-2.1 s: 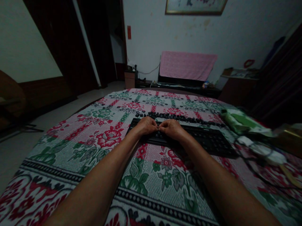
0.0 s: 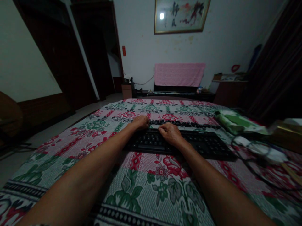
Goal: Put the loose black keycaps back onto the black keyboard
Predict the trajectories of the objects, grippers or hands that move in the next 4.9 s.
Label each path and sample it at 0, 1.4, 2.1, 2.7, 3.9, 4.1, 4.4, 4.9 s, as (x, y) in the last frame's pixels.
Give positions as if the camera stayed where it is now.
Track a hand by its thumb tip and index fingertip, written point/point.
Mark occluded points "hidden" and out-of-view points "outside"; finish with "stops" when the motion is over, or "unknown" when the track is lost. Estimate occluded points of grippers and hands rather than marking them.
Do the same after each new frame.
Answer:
black keycap: (149, 123) (154, 125) (149, 130) (148, 133) hidden hidden hidden hidden
left hand: (147, 126)/(149, 125) (151, 128)/(154, 127) (148, 130)/(149, 132) (147, 132)/(149, 133) (147, 134)/(147, 134) (147, 134)/(147, 134) (147, 134)/(148, 135) (142, 125)/(144, 123)
right hand: (160, 128)/(158, 131) (156, 129)/(155, 126) (152, 131)/(149, 129) (150, 134)/(148, 133) (151, 135)/(149, 134) (151, 135)/(149, 135) (150, 135)/(148, 136) (156, 130)/(154, 130)

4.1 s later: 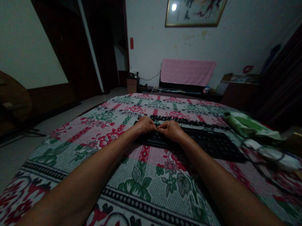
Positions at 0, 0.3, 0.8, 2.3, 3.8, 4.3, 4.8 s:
black keycap: hidden hidden hidden (156, 122) (152, 129) hidden hidden
left hand: (156, 129)/(155, 129) (156, 129)/(156, 130) (150, 120)/(152, 118) (155, 122)/(154, 124) (151, 130)/(152, 130) (151, 129)/(151, 130) (144, 121)/(145, 122)
right hand: (159, 130)/(157, 130) (159, 130)/(157, 131) (165, 126)/(162, 126) (160, 125)/(156, 121) (157, 130)/(152, 129) (158, 132)/(153, 131) (169, 128)/(164, 126)

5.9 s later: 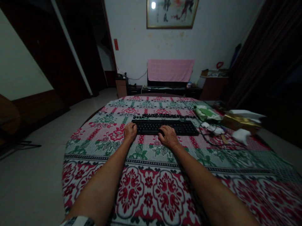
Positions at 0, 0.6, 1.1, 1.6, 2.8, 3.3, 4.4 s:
black keycap: (134, 117) (134, 117) (134, 117) (134, 117) hidden hidden (145, 123)
left hand: (136, 126)/(137, 125) (136, 126)/(135, 125) (136, 126)/(135, 125) (138, 126)/(139, 123) (143, 115)/(143, 114) (143, 117)/(143, 115) (144, 123)/(144, 123)
right hand: (160, 134)/(159, 129) (162, 134)/(160, 129) (162, 133)/(161, 129) (163, 132)/(162, 128) (151, 126)/(148, 125) stops

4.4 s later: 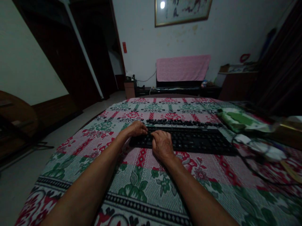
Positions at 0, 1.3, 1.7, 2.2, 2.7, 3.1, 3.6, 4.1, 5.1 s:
black keycap: hidden (142, 123) (143, 123) (145, 123) (143, 130) (144, 132) (144, 132) hidden hidden
left hand: (146, 134)/(147, 132) (141, 123)/(143, 119) (144, 124)/(143, 124) (144, 123)/(144, 122) (141, 133)/(143, 131) (142, 133)/(144, 132) stops
right hand: (155, 139)/(151, 135) (157, 134)/(155, 131) (157, 135)/(155, 132) (157, 135)/(155, 133) (152, 133)/(148, 129) (151, 134)/(147, 131) (150, 135)/(146, 132) stops

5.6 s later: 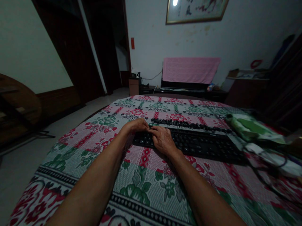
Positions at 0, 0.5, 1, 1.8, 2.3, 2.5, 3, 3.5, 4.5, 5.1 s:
black keycap: hidden hidden hidden hidden hidden (146, 120) (142, 131) (144, 131) stops
left hand: (148, 131)/(147, 133) (148, 131)/(148, 133) (146, 123)/(146, 124) (144, 124)/(144, 120) (144, 123)/(145, 121) (145, 121)/(146, 119) (142, 131)/(143, 130) stops
right hand: (154, 136)/(148, 131) (154, 137)/(149, 133) (157, 133)/(151, 130) (158, 134)/(154, 131) (158, 135)/(154, 131) (158, 135)/(154, 131) (158, 134)/(154, 132) (157, 135)/(152, 131) (150, 137)/(145, 131) (152, 135)/(147, 130)

